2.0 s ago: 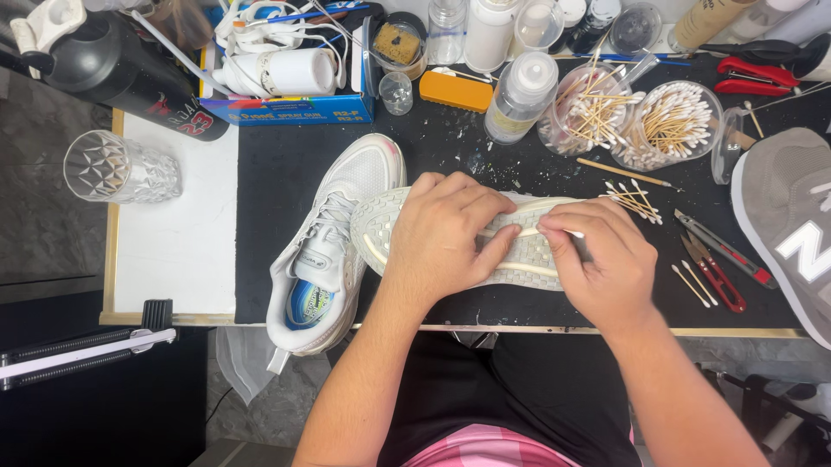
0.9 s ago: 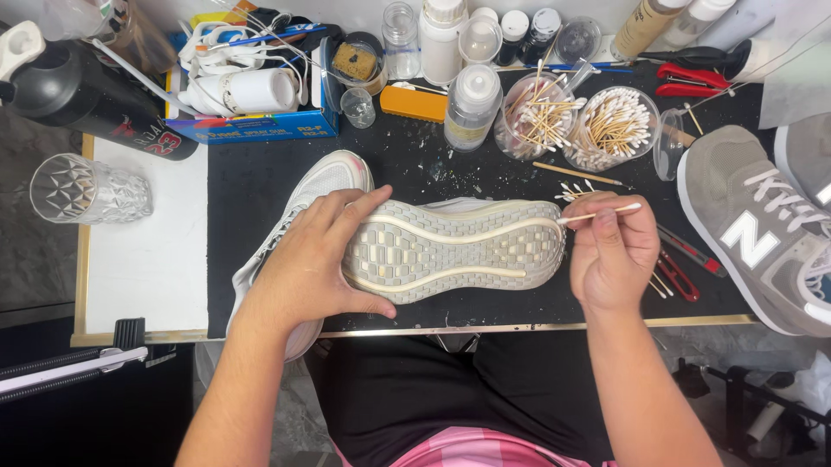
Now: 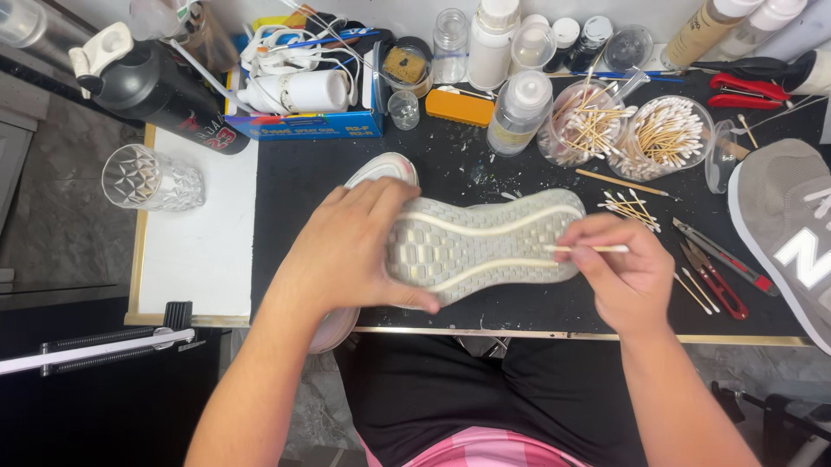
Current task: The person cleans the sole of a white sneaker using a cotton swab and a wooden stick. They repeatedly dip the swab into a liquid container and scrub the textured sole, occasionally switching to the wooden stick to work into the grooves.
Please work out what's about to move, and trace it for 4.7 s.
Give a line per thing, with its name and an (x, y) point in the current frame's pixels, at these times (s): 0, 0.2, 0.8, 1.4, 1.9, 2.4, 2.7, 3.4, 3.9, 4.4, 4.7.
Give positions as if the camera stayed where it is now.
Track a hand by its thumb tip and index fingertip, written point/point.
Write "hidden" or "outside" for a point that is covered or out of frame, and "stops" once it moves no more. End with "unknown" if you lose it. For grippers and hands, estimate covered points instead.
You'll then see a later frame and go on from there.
wooden cotton swab: (586, 249) (555, 206) (536, 221) (534, 230) (609, 162) (601, 118) (600, 109) hidden hidden hidden hidden
left hand: (431, 307)/(417, 194) (461, 271)/(460, 212) (471, 258)/(470, 217) (472, 262)/(472, 221) (473, 256)/(471, 221) stops
right hand: (580, 249)/(588, 244) (550, 210)/(559, 203) (521, 221)/(538, 223) (522, 228)/(536, 230) (594, 163)/(605, 158) (583, 130)/(596, 110) (580, 120)/(612, 101) (556, 127)/(568, 116) (542, 131)/(566, 61) (640, 185)/(640, 176) (637, 210)/(637, 199)

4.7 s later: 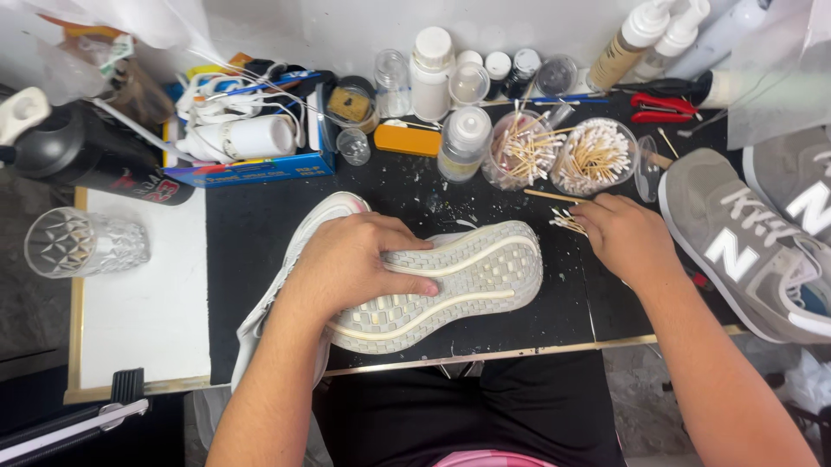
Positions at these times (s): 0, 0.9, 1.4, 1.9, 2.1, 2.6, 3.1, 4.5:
wooden cotton swab: hidden hidden (520, 104) (523, 107) (523, 102) (515, 110) (511, 117) (507, 119)
left hand: (435, 295)/(425, 255) (436, 297)/(425, 252) (437, 264)/(417, 250) (472, 125)/(462, 89) (480, 121)/(470, 79) (465, 131)/(456, 98) (463, 138)/(450, 107) (460, 136)/(453, 104)
right hand: (580, 224)/(579, 214) (579, 225)/(584, 215) (505, 114)/(527, 95) (522, 106)/(527, 113) (514, 102)/(532, 103) (514, 111)/(531, 104) (529, 112)/(529, 114) (513, 116)/(521, 119)

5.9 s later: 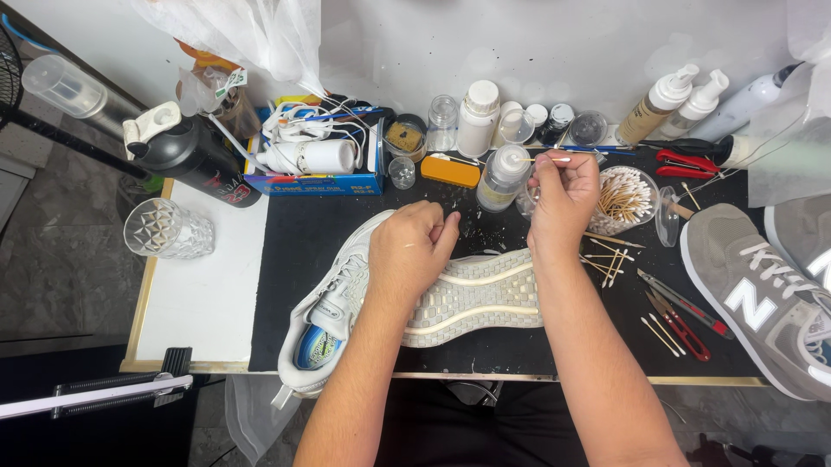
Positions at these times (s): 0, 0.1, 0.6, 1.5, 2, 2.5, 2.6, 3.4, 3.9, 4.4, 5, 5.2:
wooden cotton swab: (545, 161) (545, 162) (534, 251) (521, 269) (518, 275) (515, 285) (517, 285) (519, 286) (515, 282) (517, 278) (517, 276) (521, 270)
left hand: (456, 217)/(430, 241) (456, 215)/(433, 242) (458, 216)/(439, 238) (454, 235)/(438, 260) stops
right hand: (543, 158)/(553, 163) (542, 158)/(553, 163) (535, 251)/(543, 245) (515, 274)/(527, 264) (512, 277)/(522, 271) (507, 285)/(519, 287) (509, 285)/(520, 287) (509, 281)/(524, 288) (508, 281)/(522, 283) (511, 279)/(527, 278) (511, 276)/(527, 274) (516, 271)/(534, 267)

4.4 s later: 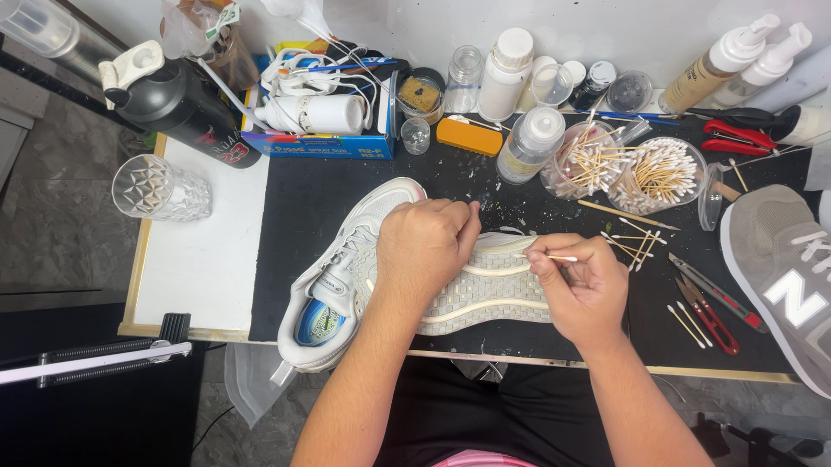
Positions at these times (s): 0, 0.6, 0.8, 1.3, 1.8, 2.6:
wooden cotton swab: (545, 257) (546, 255) (550, 248) (590, 124) (564, 242) (539, 265)
right hand: (539, 257)/(557, 257) (538, 254)/(557, 253) (544, 249)/(566, 246) (578, 124)/(598, 125) (554, 243)/(573, 238) (526, 260)/(541, 260)

